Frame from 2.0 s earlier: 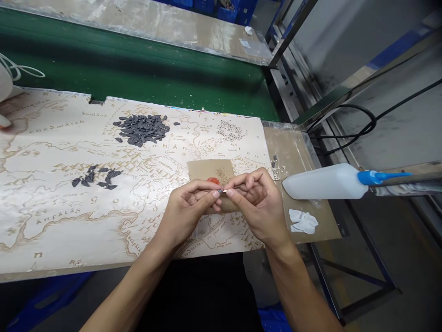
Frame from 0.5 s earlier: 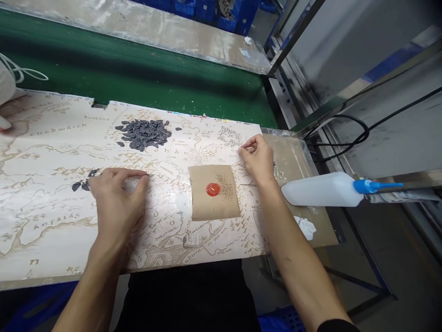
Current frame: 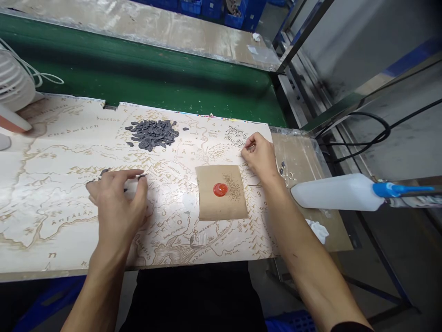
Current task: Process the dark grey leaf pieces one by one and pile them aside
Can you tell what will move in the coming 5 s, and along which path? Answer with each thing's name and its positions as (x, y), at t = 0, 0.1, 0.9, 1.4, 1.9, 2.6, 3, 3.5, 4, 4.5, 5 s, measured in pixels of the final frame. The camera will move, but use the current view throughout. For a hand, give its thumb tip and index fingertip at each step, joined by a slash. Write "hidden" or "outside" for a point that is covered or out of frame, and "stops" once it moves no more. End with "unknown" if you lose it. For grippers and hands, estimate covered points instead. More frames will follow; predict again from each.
dark grey leaf piece: hidden hidden hidden hidden hidden (147, 149) (160, 157) (184, 172) (221, 195) (225, 197) (227, 197)
tiny metal pin: hidden hidden (222, 183) (224, 186) (222, 190) (224, 189) (228, 190) (238, 196) (240, 195) (230, 195) (229, 194)
left hand: (147, 178)/(146, 176) (162, 179)/(162, 176) (225, 179)/(224, 193) (225, 183)/(222, 200) (225, 184)/(223, 203) (152, 153)/(153, 152) (151, 162)/(154, 162) (192, 175)/(189, 174) (225, 190)/(222, 192) (231, 199)/(226, 195) (231, 196)/(226, 193)
right hand: (245, 151)/(247, 147) (241, 151)/(246, 146) (223, 183)/(244, 187) (226, 188)/(243, 189) (222, 190)/(242, 192) (229, 190)/(238, 196) (233, 192)/(243, 198) (242, 197)/(253, 203) (242, 191)/(258, 195) (232, 190)/(248, 194) (230, 191)/(247, 195)

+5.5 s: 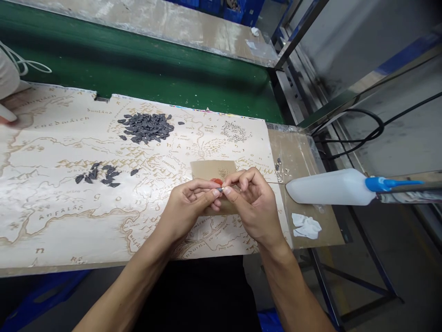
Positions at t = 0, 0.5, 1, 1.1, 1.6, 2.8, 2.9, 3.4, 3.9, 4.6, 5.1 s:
dark grey leaf piece: (220, 190) (216, 188) (141, 168) (127, 164) hidden (125, 162) stops
dark grey leaf piece: hidden hidden hidden hidden hidden hidden hidden hidden hidden (204, 193) (217, 198)
tiny metal pin: hidden hidden hidden hidden hidden (240, 187) (241, 189) (235, 192) (225, 188) (223, 185) (233, 194)
right hand: (224, 186)/(243, 191) (220, 185)/(241, 189) (241, 144)/(247, 139) (236, 142)/(242, 137) (237, 142)/(242, 136) (243, 184)/(260, 189) (243, 187)/(262, 193) (237, 191)/(261, 198) (227, 186)/(242, 192) (228, 185)/(239, 195) (235, 192)/(249, 199)

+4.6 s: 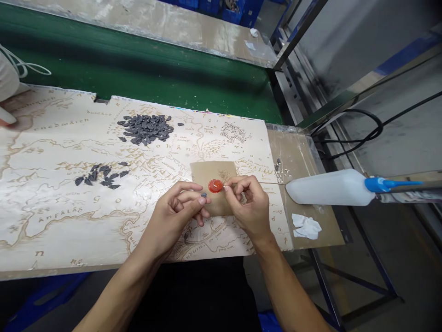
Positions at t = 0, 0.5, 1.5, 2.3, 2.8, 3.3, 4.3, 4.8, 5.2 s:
dark grey leaf piece: (204, 195) (217, 200) (228, 200) (234, 199) (236, 197) (235, 197) (238, 199) (233, 205) (228, 206)
tiny metal pin: (222, 186) (232, 195) (228, 198) (240, 193) (238, 193) (236, 194) (237, 197) (232, 202) (227, 203)
left hand: (209, 198)/(205, 192) (222, 202)/(218, 202) (232, 201)/(229, 202) (239, 199)/(235, 200) (239, 198)/(237, 198) (238, 198)/(237, 199) (238, 200)/(237, 201) (234, 204)/(232, 206) (232, 205)/(230, 210)
right hand: (227, 187)/(238, 196) (234, 193)/(248, 200) (229, 197)/(249, 204) (240, 191)/(253, 198) (238, 191)/(248, 201) (236, 192)/(247, 198) (239, 194)/(250, 197) (232, 201)/(251, 203) (231, 202)/(251, 208)

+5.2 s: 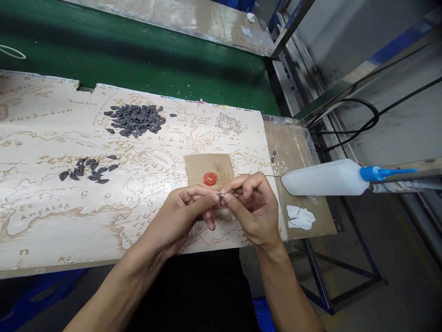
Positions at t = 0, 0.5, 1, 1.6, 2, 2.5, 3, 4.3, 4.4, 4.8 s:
dark grey leaf piece: (220, 196) (205, 189) (131, 166) stops
tiny metal pin: (221, 196) (208, 188) hidden hidden hidden hidden hidden hidden hidden hidden
tiny metal pin: hidden hidden hidden hidden (226, 140) (215, 162) (211, 168) (218, 178) stops
left hand: (226, 197)/(224, 202) (206, 189)/(203, 191) (125, 168)/(125, 167) (173, 170)/(170, 161) (192, 166)/(195, 158) (211, 165)/(214, 167) (207, 170)/(209, 173) (165, 163)/(166, 173) (168, 169)/(171, 178) (171, 174)/(177, 174)
right hand: (225, 194)/(245, 199) (225, 179)/(237, 181) (238, 138)/(241, 133) (234, 139)/(236, 133) (225, 138)/(239, 138) (212, 160)/(233, 162) (206, 167)/(227, 167) (227, 180)/(232, 188) (226, 181)/(228, 188) (223, 180)/(223, 186)

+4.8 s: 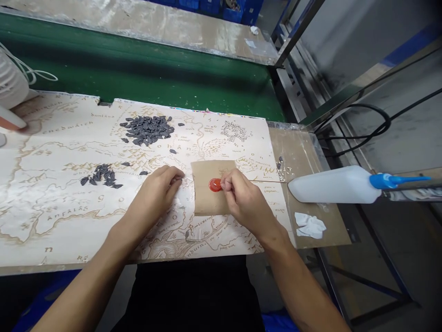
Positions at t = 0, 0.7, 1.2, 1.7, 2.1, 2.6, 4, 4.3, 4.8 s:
dark grey leaf piece: hidden (199, 186) (221, 198) (222, 197) (222, 199) (218, 197) hidden (129, 170) (129, 170)
tiny metal pin: (220, 184) (232, 192) (226, 198) (226, 196) (224, 198) (220, 196) hidden hidden hidden
left hand: (179, 180)/(184, 180) (200, 189)/(200, 187) (224, 196)/(221, 195) (225, 196)/(221, 196) (225, 197)/(221, 197) (222, 196)/(216, 195) unknown
right hand: (228, 186)/(228, 192) (238, 193)/(241, 197) (231, 196)/(244, 202) (230, 196)/(241, 203) (227, 198)/(239, 208) (223, 198)/(232, 208) (230, 197)/(240, 199) (216, 203)/(227, 200) (223, 196)/(236, 199)

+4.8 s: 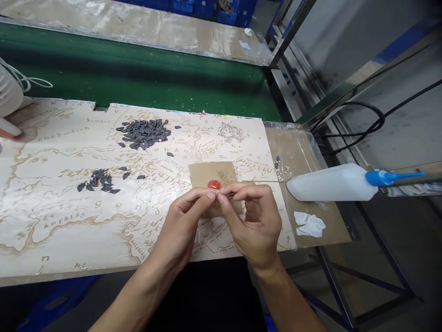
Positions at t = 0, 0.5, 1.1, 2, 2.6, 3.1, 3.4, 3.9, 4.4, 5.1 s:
dark grey leaf piece: (170, 154) (170, 154) (170, 154) (169, 155) (188, 182) (201, 190) (212, 199) (212, 202) stops
tiny metal pin: (217, 193) (223, 198) (222, 197) (217, 187) (230, 194) (228, 196) (218, 198) (218, 200) stops
left hand: (217, 191)/(220, 201) (224, 197)/(223, 204) (225, 197)/(223, 201) (171, 154)/(175, 155) (184, 179)/(184, 181) (205, 190)/(201, 188) (217, 202)/(215, 197) (218, 202)/(216, 199) (219, 204)/(218, 202) (222, 205)/(217, 201)
right hand: (221, 199)/(234, 201) (224, 200)/(245, 203) (223, 198)/(244, 201) (223, 187)/(230, 191) (237, 194)/(242, 198) (230, 193)/(249, 199) (220, 196)/(239, 197) (220, 198)/(239, 199) (220, 201)/(237, 203) (219, 202)/(234, 205)

